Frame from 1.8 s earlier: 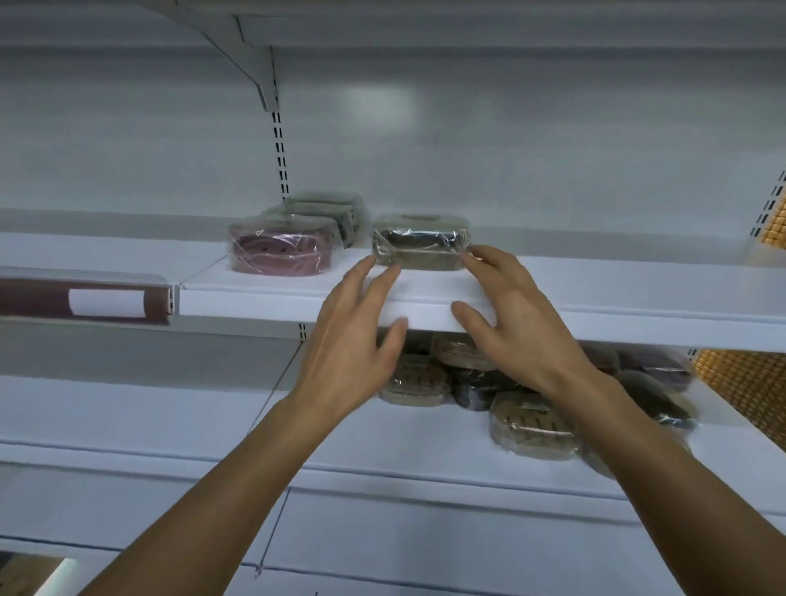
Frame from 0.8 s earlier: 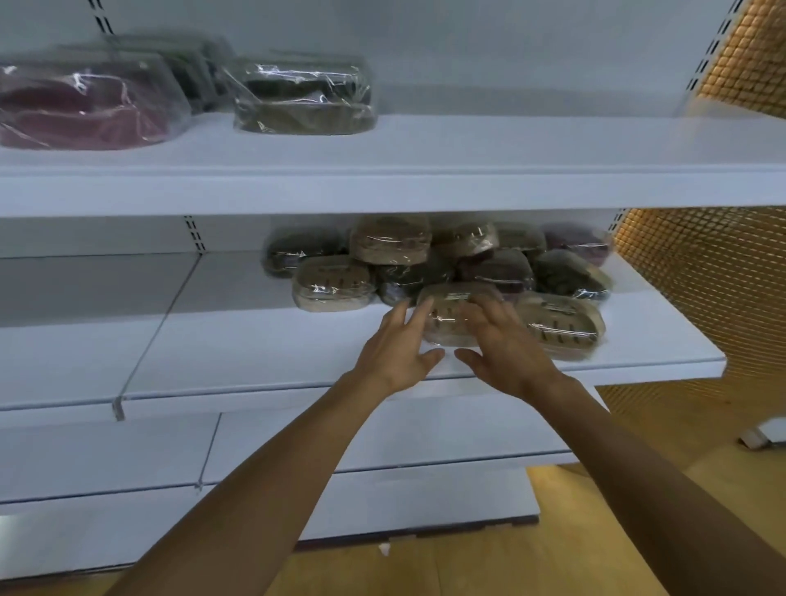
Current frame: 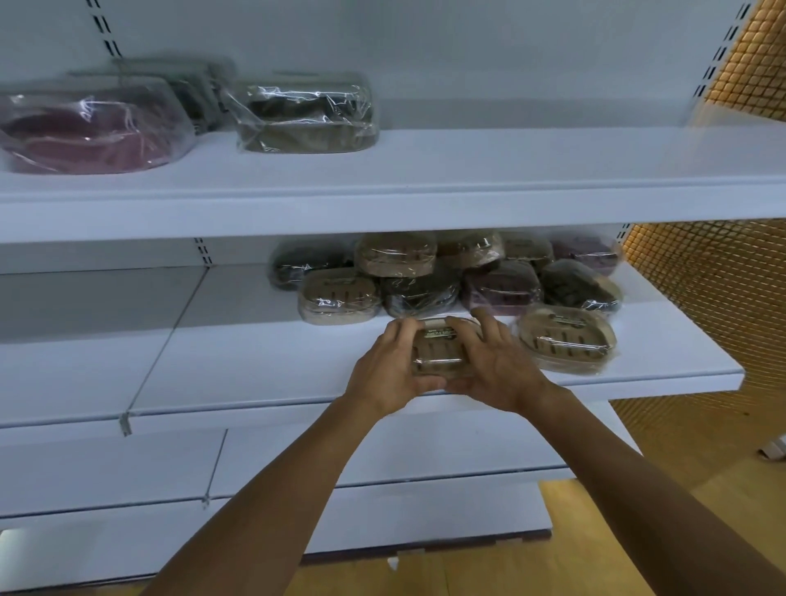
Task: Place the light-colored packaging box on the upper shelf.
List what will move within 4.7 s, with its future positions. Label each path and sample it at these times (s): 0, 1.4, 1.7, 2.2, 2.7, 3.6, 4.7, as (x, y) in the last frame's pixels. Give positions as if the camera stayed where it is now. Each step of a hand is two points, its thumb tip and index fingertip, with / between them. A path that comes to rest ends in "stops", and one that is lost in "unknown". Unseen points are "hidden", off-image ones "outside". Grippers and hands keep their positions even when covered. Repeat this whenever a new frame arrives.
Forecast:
beige wrapped soap box: (440, 348) (307, 180) (309, 141) (319, 120) (306, 115) (306, 100) (306, 100)
left hand: (444, 384)/(423, 327) (284, 211)/(239, 72) (291, 163)/(253, 69) (287, 130)/(262, 56) (263, 138)/(248, 85) (346, 360)/(326, 308) (342, 335)/(305, 288)
right hand: (444, 392)/(450, 322) (330, 224)/(333, 69) (318, 173)/(325, 58) (322, 136)/(341, 47) (329, 132)/(347, 49) (394, 368)/(389, 323) (359, 345)/(387, 288)

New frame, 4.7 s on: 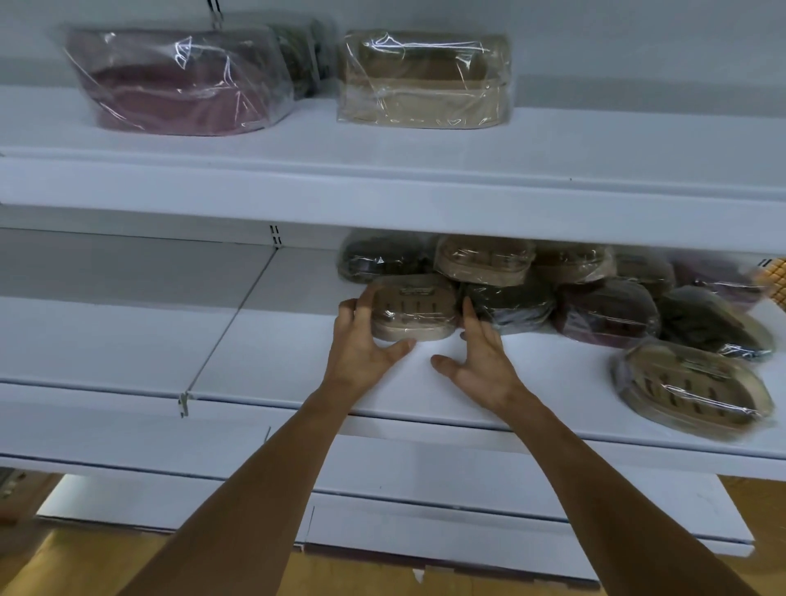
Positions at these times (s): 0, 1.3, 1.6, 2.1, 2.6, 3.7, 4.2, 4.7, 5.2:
beige wrapped soap box: (413, 307) (385, 390) (332, 287) (407, 108) (403, 84) (398, 91) stops
left hand: (413, 343)/(378, 285) (360, 442)/(333, 276) (276, 389)/(227, 69) (356, 139)/(334, 2) (339, 114)/outside (331, 393)/(336, 325) (392, 396)/(389, 335) (459, 323)/(447, 253) (475, 310)/(461, 234)
right hand: (431, 357)/(469, 296) (417, 456)/(460, 290) (402, 419)/(479, 101) (422, 153)/(470, 5) (414, 114)/(492, 9) (458, 391)/(461, 334) (475, 410)/(489, 359) (497, 333)/(522, 284) (493, 305)/(538, 244)

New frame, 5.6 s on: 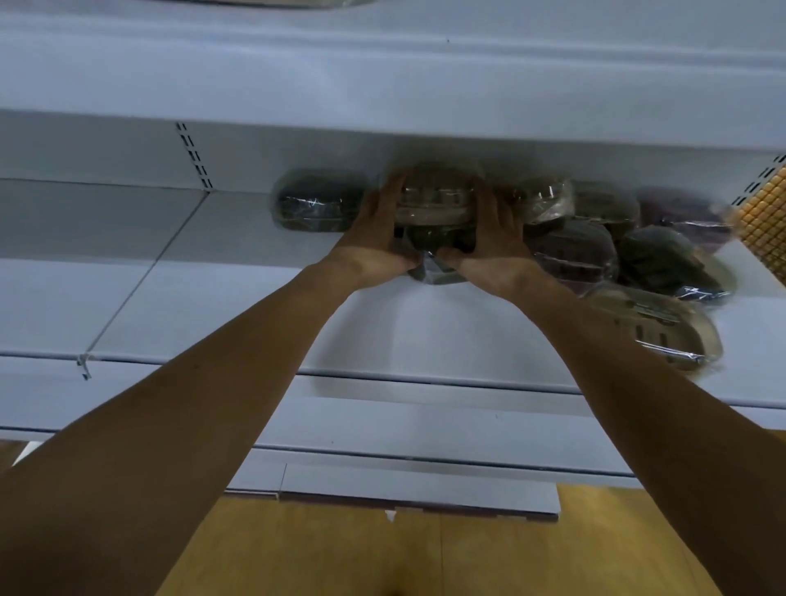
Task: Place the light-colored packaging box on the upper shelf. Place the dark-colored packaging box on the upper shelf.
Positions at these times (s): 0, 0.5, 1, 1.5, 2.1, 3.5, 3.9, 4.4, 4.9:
beige wrapped soap box: (435, 197) (434, 202) (426, 254) (459, 312) (596, 57) outside stops
left hand: (419, 259)/(399, 171) (428, 251)/(391, 179) (431, 301)/(393, 216) (420, 392)/(377, 239) unknown
right hand: (438, 253)/(480, 176) (431, 245)/(477, 181) (415, 301)/(460, 222) (478, 407)/(538, 252) unknown

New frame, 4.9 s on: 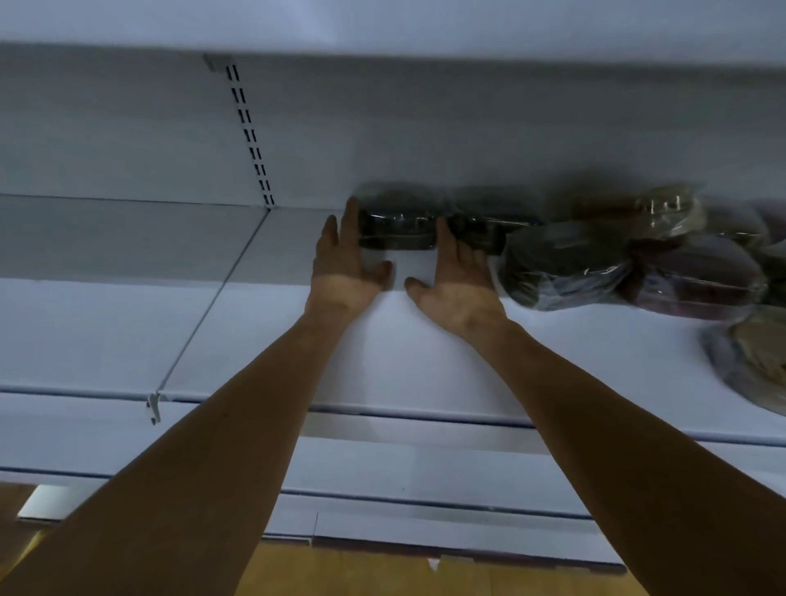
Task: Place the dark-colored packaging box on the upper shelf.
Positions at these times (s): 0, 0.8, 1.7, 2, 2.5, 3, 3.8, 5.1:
dark green wrapped soap box: (399, 219) (408, 272) outside hidden hidden outside outside outside
left hand: (391, 265)/(352, 200) (400, 311)/(354, 250) (747, 526)/(634, 235) unknown
right hand: (408, 279)/(444, 215) (422, 311)/(460, 242) outside unknown

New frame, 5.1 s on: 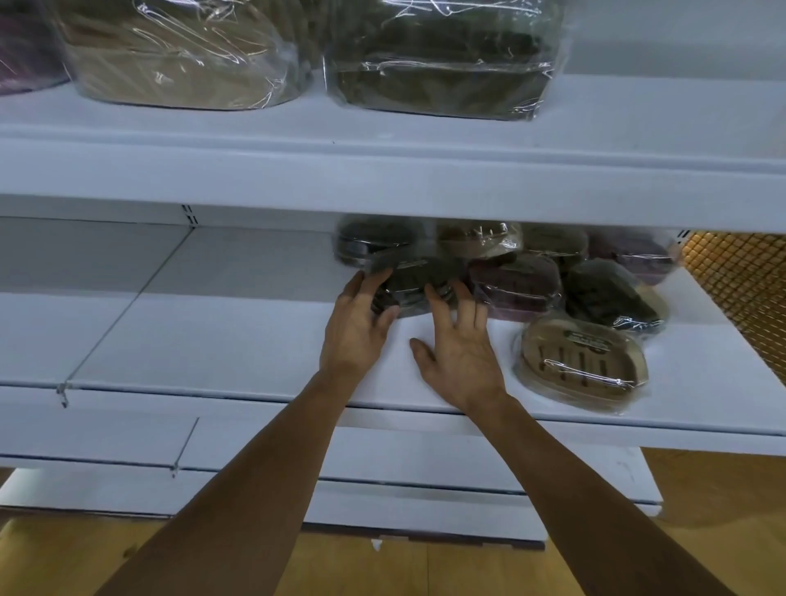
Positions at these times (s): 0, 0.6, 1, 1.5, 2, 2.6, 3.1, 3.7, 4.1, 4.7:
dark green wrapped soap box: (415, 283) (408, 331) (405, 378) (400, 396) (439, 228) (451, 67) (441, 38) (433, 44) stops
left hand: (398, 308)/(388, 267) (392, 362)/(368, 302) (389, 411)/(371, 334) (360, 460)/(325, 302) (345, 351)/outside (396, 104)/outside (311, 92)/outside (344, 332)/(344, 299) (363, 359)/(345, 312) (373, 298)/(335, 245)
right hand: (417, 338)/(435, 285) (417, 372)/(445, 310) (423, 419)/(456, 341) (437, 481)/(509, 336) (519, 369)/outside (482, 103)/outside (469, 86)/outside (420, 353)/(427, 306) (385, 366)/(406, 318) (388, 303)/(419, 260)

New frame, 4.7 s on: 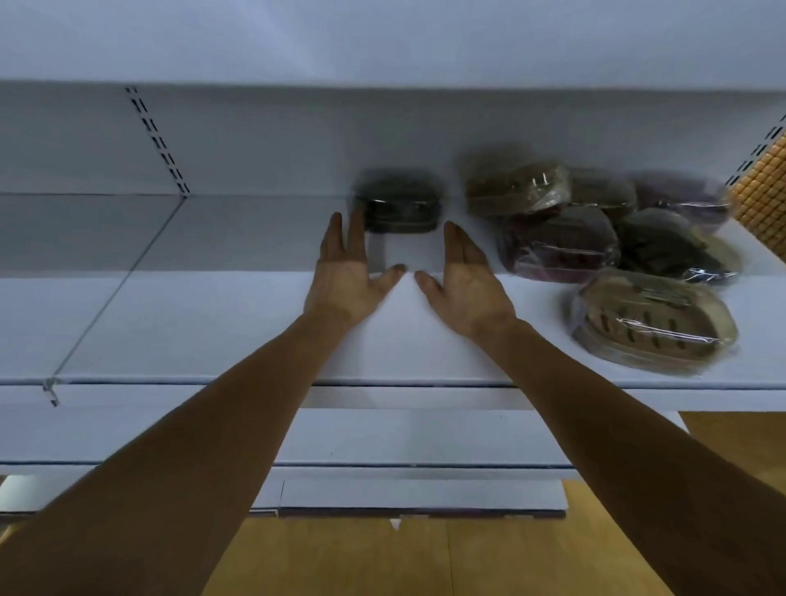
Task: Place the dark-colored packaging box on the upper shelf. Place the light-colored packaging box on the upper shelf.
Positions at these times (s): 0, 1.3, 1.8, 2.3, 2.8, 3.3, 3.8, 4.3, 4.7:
dark green wrapped soap box: (399, 203) (425, 299) (507, 362) outside outside outside outside outside outside
left hand: (402, 264)/(355, 205) (401, 338)/(386, 276) (471, 403)/(452, 299) unknown
right hand: (420, 268)/(452, 218) (444, 334)/(471, 282) (547, 404)/(587, 300) unknown

